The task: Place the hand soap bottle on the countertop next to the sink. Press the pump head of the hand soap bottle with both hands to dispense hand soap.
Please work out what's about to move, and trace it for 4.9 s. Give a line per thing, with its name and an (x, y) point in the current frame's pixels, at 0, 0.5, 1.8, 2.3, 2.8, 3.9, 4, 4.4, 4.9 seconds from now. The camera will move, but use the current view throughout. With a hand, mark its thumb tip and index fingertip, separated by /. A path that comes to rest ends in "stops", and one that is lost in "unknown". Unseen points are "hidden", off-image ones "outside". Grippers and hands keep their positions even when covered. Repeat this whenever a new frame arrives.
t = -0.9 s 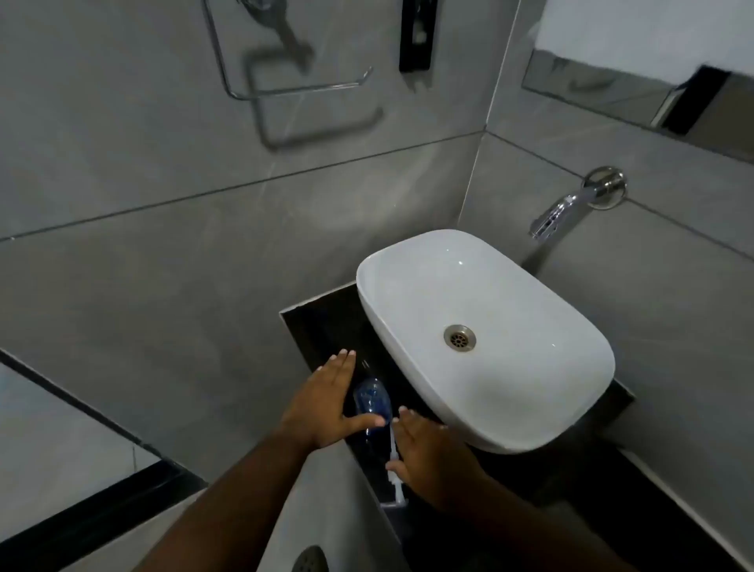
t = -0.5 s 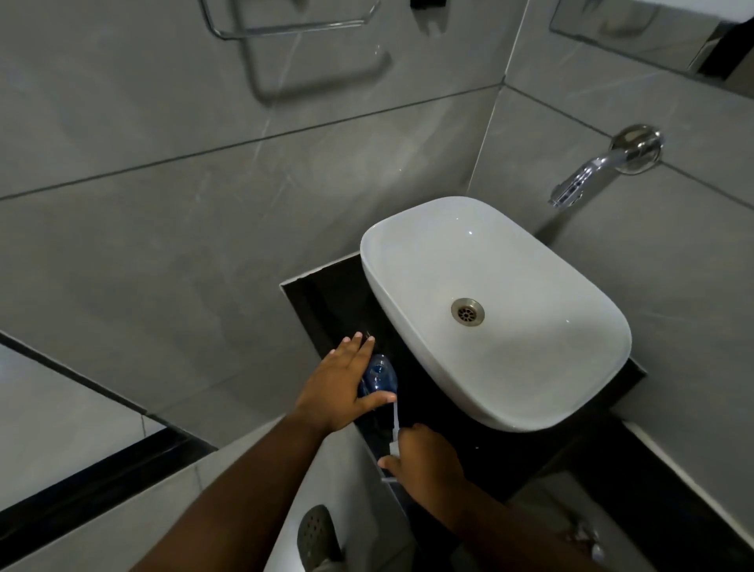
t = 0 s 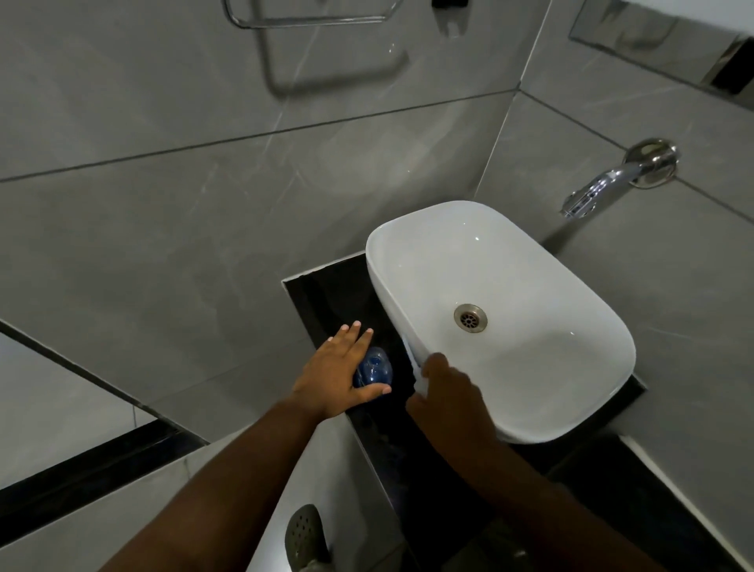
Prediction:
white pump head with tube: (419, 379) (411, 341) (378, 349) stops
left hand: (388, 387)/(368, 328) (386, 381)/(374, 311) stops
right hand: (411, 388)/(422, 373) (396, 348)/(397, 327) (366, 321)/(374, 324) (371, 357)/(384, 348) (376, 358)/(375, 342) (373, 360)/(384, 358) (372, 358)/(382, 351) (375, 354)/(386, 363) (371, 355)/(377, 352)

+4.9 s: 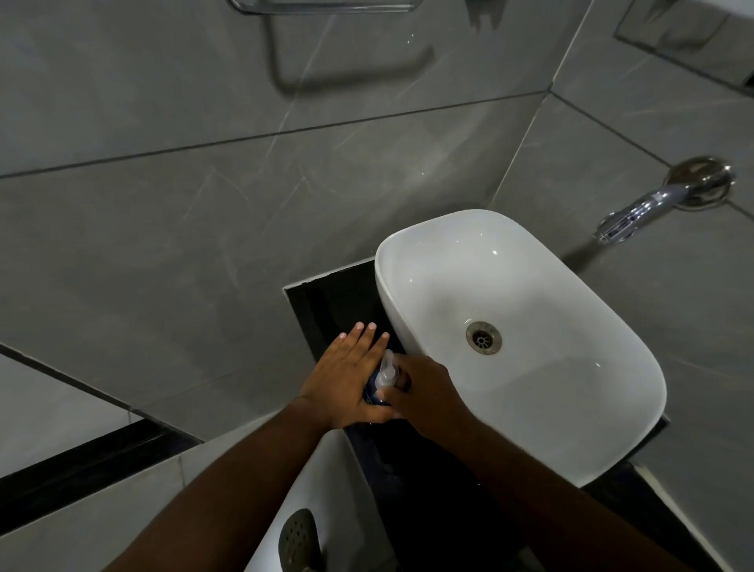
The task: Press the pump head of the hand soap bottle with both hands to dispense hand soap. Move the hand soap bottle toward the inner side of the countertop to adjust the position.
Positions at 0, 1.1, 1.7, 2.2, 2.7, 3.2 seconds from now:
blue hand soap bottle: (375, 392) (374, 391) (376, 392) (379, 393) (374, 393) (332, 322)
white pump head with tube: (386, 372) (383, 373) (383, 373) (385, 382) (384, 379) (337, 307)
left hand: (401, 409)/(385, 332) (402, 411)/(387, 332) (398, 412)/(388, 337) (404, 414)/(385, 332) (397, 418)/(374, 363) (349, 337)/(326, 302)
right hand: (378, 384)/(384, 380) (375, 389)/(382, 373) (368, 382)/(377, 380) (389, 375)/(381, 362) (392, 385)/(395, 380) (349, 312)/(347, 317)

